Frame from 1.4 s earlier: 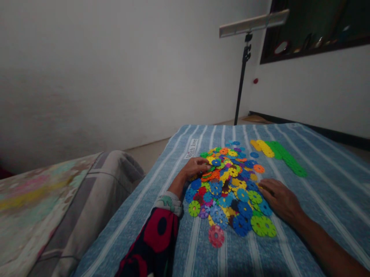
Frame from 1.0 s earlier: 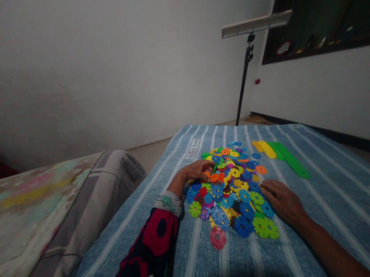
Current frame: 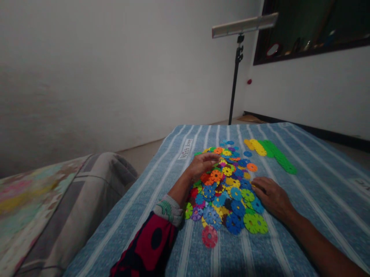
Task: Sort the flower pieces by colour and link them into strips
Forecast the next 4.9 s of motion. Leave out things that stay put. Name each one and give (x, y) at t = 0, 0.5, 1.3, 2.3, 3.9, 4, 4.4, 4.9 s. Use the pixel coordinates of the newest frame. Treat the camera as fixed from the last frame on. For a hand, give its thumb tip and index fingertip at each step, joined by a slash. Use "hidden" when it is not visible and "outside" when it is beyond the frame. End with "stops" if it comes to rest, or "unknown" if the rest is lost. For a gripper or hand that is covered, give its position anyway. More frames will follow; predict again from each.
green flower piece: hidden hidden hidden (243, 182) (271, 152) stops
left hand: (218, 163)/(219, 159) (209, 168)/(209, 165) (196, 184)/(195, 180) (237, 184)/(236, 186) (197, 162)/(193, 166) (197, 163)/(193, 167) (201, 172)/(197, 175) (204, 178)/(199, 183)
right hand: (253, 187)/(250, 186) (253, 187)/(250, 187) (253, 187)/(250, 187) (245, 185)/(239, 185) (274, 150)/(274, 155) unknown

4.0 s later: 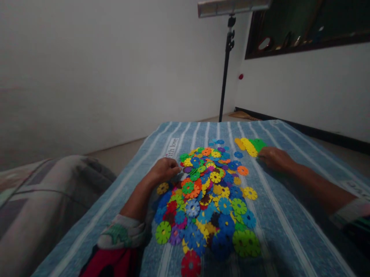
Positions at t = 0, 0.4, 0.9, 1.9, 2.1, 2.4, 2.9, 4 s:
green flower piece: hidden hidden hidden (219, 193) (233, 201) (241, 198) (283, 167) (280, 173)
left hand: (181, 170)/(176, 175) (185, 181)/(181, 185) (189, 189)/(183, 195) (216, 195)/(214, 201) (228, 204)/(230, 210) (229, 202)/(230, 203) (196, 173)/(196, 172) (175, 174)/(178, 176)

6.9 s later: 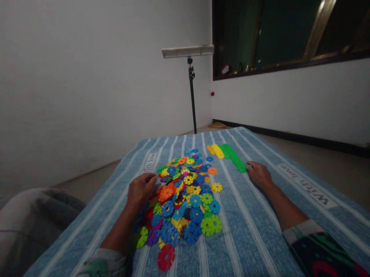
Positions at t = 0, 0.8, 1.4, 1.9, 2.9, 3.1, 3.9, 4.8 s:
green flower piece: hidden hidden hidden hidden (189, 181) (201, 186) (243, 169) (244, 168)
left hand: (156, 178)/(158, 179) (154, 179)/(156, 181) (163, 186)/(165, 184) (167, 184)/(169, 188) (183, 182)/(183, 186) (196, 188)/(195, 192) (193, 185)/(194, 188) (193, 187)/(195, 190)
right hand: (248, 166)/(246, 164) (246, 168)/(245, 171) (246, 171)/(247, 172) (246, 172)/(246, 173) (223, 177)/(220, 178) (208, 188)/(207, 188) (246, 168)/(245, 173) (247, 172)/(248, 170)

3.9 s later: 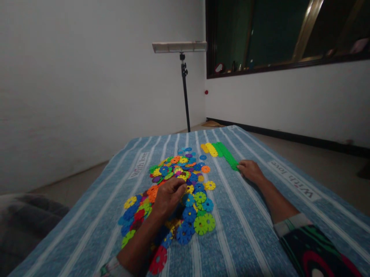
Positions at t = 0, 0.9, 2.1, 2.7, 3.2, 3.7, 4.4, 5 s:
left hand: (186, 185)/(187, 188) (186, 187)/(187, 190) (157, 188)/(161, 186) (155, 181)/(158, 184) (160, 182)/(161, 183) unknown
right hand: (238, 166)/(238, 171) (240, 170)/(240, 168) (243, 168)/(244, 172) (244, 167)/(244, 170) (237, 167)/(237, 169) (230, 172)/(229, 173) (228, 174)/(228, 176) (220, 176)/(219, 178)

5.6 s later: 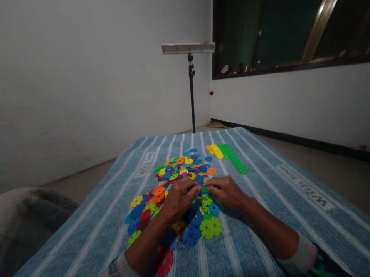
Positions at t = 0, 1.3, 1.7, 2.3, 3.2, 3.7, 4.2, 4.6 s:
green flower piece: (204, 189) (227, 157) (227, 161) stops
left hand: (198, 186)/(198, 194) (150, 180)/(152, 186) (159, 187)/(163, 186) (163, 184)/(164, 183) (155, 184)/(157, 184) unknown
right hand: (209, 186)/(205, 189) (228, 158)/(227, 159) (206, 185)/(206, 190) (207, 187)/(205, 190) stops

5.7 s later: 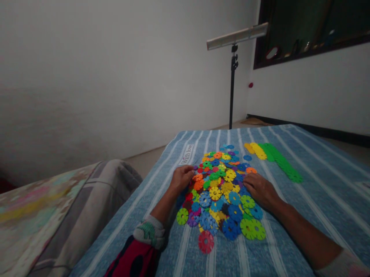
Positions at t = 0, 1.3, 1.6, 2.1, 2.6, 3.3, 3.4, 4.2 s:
left hand: (195, 171)/(196, 171) (220, 224)/(212, 190) (224, 201)/(215, 178) (210, 206)/(215, 185) (201, 190)/(196, 181) (191, 166)/(195, 169) stops
right hand: (245, 182)/(243, 187) (245, 182)/(243, 187) (245, 183)/(243, 187) (245, 182)/(244, 187) (245, 183)/(243, 188) (245, 184)/(243, 189) (245, 183)/(243, 187) (204, 172)/(205, 173)

